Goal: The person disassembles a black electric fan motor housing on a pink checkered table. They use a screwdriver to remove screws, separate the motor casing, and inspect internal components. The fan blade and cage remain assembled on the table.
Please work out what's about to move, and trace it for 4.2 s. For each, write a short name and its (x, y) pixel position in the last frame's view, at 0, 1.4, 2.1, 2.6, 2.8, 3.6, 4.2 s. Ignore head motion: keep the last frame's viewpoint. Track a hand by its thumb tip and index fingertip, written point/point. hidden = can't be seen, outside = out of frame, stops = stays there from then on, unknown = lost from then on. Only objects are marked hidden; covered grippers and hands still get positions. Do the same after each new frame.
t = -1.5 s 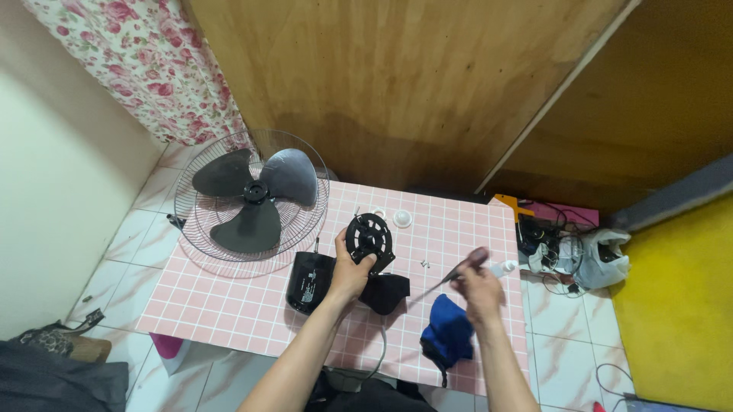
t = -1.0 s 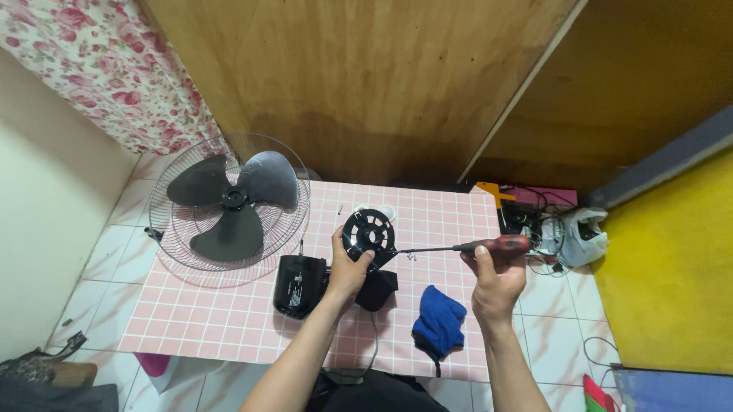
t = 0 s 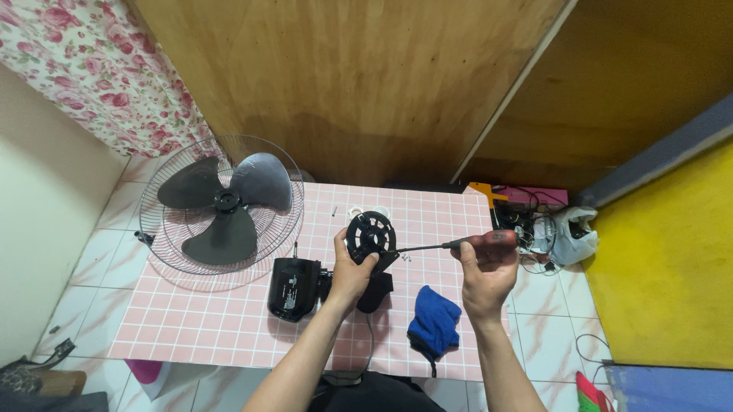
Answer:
round black slotted motor cover: (371, 238) (360, 240) (355, 241) (354, 243) (354, 243) (349, 246) (367, 247)
red-handled screwdriver: (460, 244) (432, 236) (424, 241) (421, 239) (419, 242) (405, 247) (426, 239)
left hand: (375, 256)/(354, 228) (368, 260)/(340, 231) (360, 259)/(334, 234) (359, 261)/(333, 236) (357, 260)/(333, 235) (351, 264)/(330, 237) (369, 264)/(349, 238)
right hand: (465, 245)/(486, 238) (459, 242)/(476, 221) (447, 239)/(460, 222) (447, 243)/(454, 222) (442, 240)/(451, 225) (421, 241)/(439, 227) (441, 233)/(462, 219)

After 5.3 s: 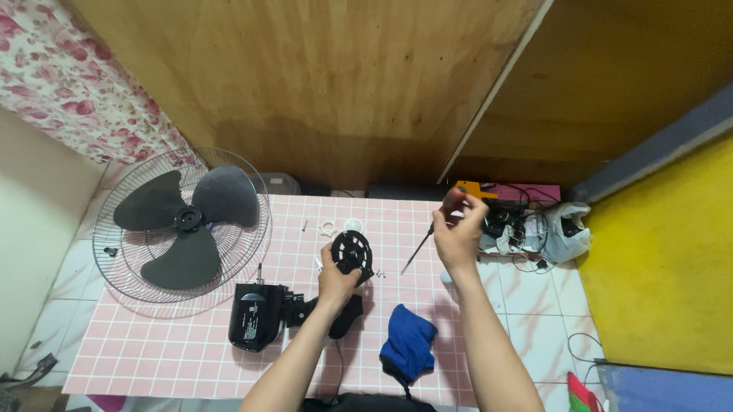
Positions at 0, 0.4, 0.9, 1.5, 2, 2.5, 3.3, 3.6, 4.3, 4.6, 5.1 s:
round black slotted motor cover: (352, 254) (355, 247) (355, 237) (362, 253) (356, 265) (357, 265) (357, 267) (358, 267) (362, 268) stops
red-handled screwdriver: (433, 227) (405, 253) (402, 256) (380, 259) stops
left hand: (358, 271)/(334, 244) (363, 270)/(336, 235) (363, 260)/(341, 226) (361, 275)/(352, 240) (353, 288)/(346, 253) (352, 290)/(344, 252) (355, 291)/(346, 255) (355, 290)/(348, 254) (356, 289)/(350, 254) stops
right hand: (435, 214)/(464, 198) (403, 243)/(418, 228) (394, 241)/(406, 237) (366, 264)/(367, 266) (362, 279)/(363, 278) (363, 278)/(364, 282) (360, 283)/(365, 280) (362, 282)/(366, 279) (367, 283)/(370, 280) stops

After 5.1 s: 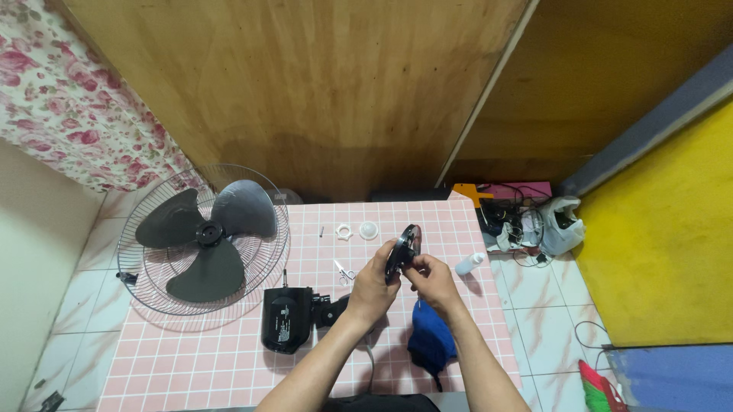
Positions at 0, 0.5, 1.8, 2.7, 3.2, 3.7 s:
round black slotted motor cover: (401, 253) (404, 252) (406, 248) (396, 245) (373, 261) (384, 256)
left hand: (398, 275)/(393, 240) (400, 273)/(394, 238) (402, 270)/(398, 234) (394, 267)/(385, 233) (375, 278)/(353, 255) (376, 275)/(366, 251)

